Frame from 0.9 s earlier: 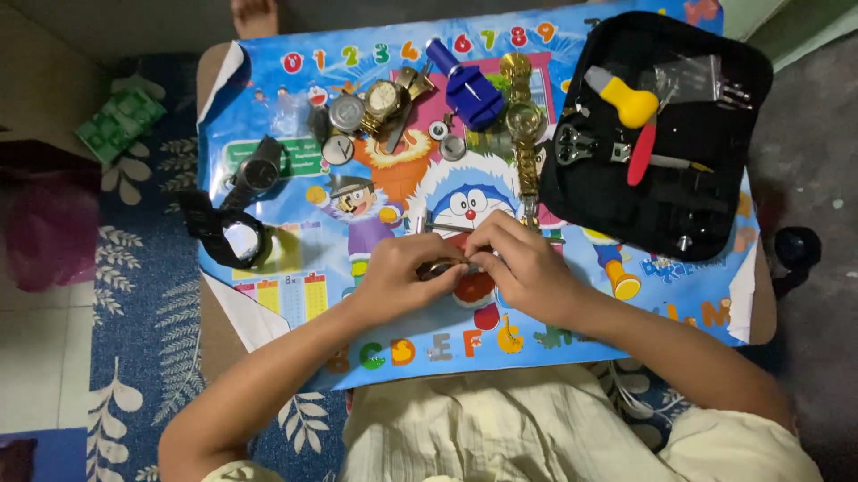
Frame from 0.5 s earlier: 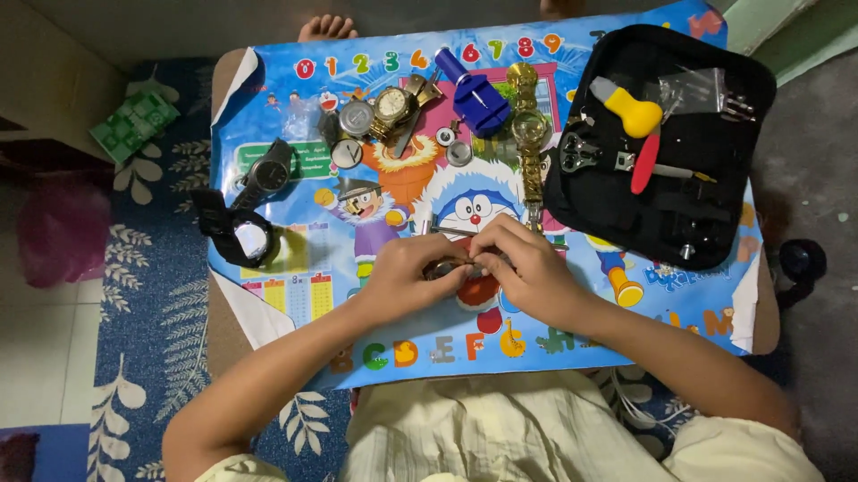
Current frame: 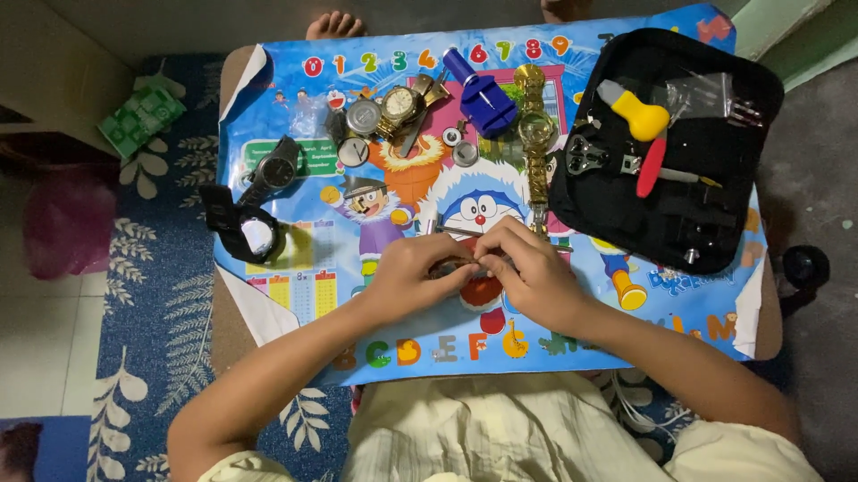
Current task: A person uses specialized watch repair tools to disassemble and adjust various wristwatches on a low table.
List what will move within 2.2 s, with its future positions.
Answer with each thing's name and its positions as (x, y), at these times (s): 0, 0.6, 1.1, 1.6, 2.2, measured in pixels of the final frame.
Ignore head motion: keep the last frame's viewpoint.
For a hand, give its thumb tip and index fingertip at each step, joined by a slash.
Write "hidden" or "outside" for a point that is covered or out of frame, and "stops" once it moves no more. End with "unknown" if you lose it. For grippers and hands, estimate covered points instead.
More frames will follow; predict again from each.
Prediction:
small metal wristwatch: (453, 266) (456, 268) (457, 267) (458, 255) (452, 247)
left hand: (470, 269)/(470, 263) (469, 269)/(471, 264) (469, 270)/(469, 264) (469, 263)/(469, 260) (454, 248)/(462, 248)
right hand: (485, 253)/(477, 258) (487, 252)/(477, 260) (487, 251)/(478, 257) (491, 239)/(483, 232) (486, 245)/(478, 232)

